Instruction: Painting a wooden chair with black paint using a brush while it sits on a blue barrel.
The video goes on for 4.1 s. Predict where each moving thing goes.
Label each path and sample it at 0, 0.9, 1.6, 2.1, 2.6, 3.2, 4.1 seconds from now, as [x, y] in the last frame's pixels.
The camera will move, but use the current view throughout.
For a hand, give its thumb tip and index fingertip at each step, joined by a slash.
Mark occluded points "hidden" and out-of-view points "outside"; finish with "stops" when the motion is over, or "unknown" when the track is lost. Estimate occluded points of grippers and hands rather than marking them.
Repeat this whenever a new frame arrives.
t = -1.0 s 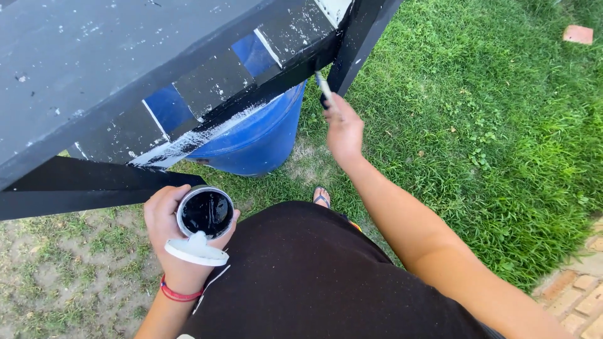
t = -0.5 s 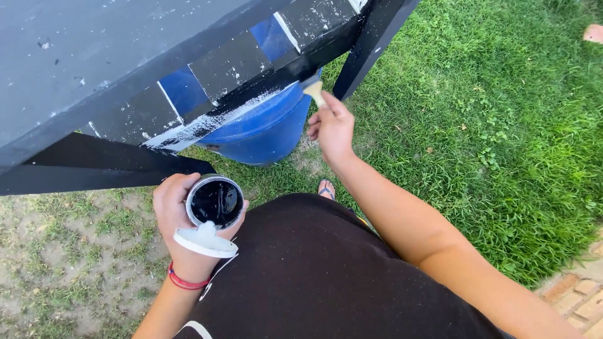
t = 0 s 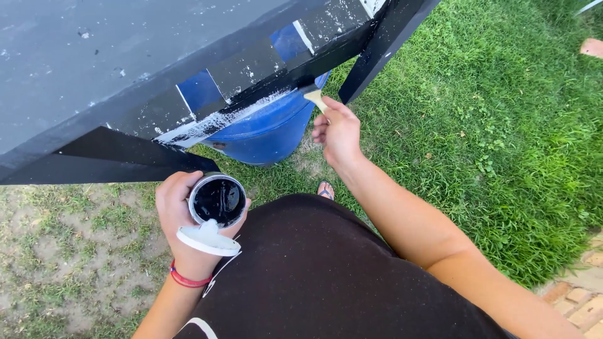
paintbrush with pale wooden handle: [316, 98] [278, 123] [321, 100] [279, 121] [319, 128] [317, 133] [309, 110]
small tub of black paint with white hinged lid: [218, 204] [205, 210] [196, 219] [198, 219] [204, 201] [201, 220] [178, 244]
left hand: [244, 201]/[197, 173] [231, 202]/[182, 177] [223, 213]/[175, 188] [225, 216]/[176, 189] [233, 205]/[191, 179] [226, 221]/[180, 195] [211, 240]/[159, 223]
right hand: [332, 110]/[328, 100] [292, 144]/[285, 127] [325, 124]/[323, 112] [299, 142]/[292, 131] [331, 146]/[331, 129] [319, 160]/[314, 160] [318, 131]/[312, 125]

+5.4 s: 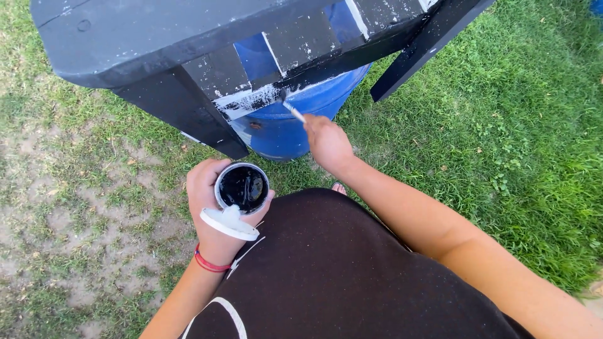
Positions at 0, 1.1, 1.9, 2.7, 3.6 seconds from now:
paintbrush with pale wooden handle: [295, 112] [286, 115] [341, 99] [303, 101] [338, 127]
small tub of black paint with white hinged lid: [241, 192] [225, 201] [237, 196] [236, 193] [244, 190]
left hand: [271, 193]/[230, 165] [254, 203]/[214, 177] [265, 200]/[223, 172] [266, 200]/[225, 167] [270, 193]/[228, 168]
right hand: [306, 124]/[304, 118] [300, 128]/[297, 123] [348, 117]/[344, 115] [310, 115]/[310, 114] [352, 145]/[349, 143]

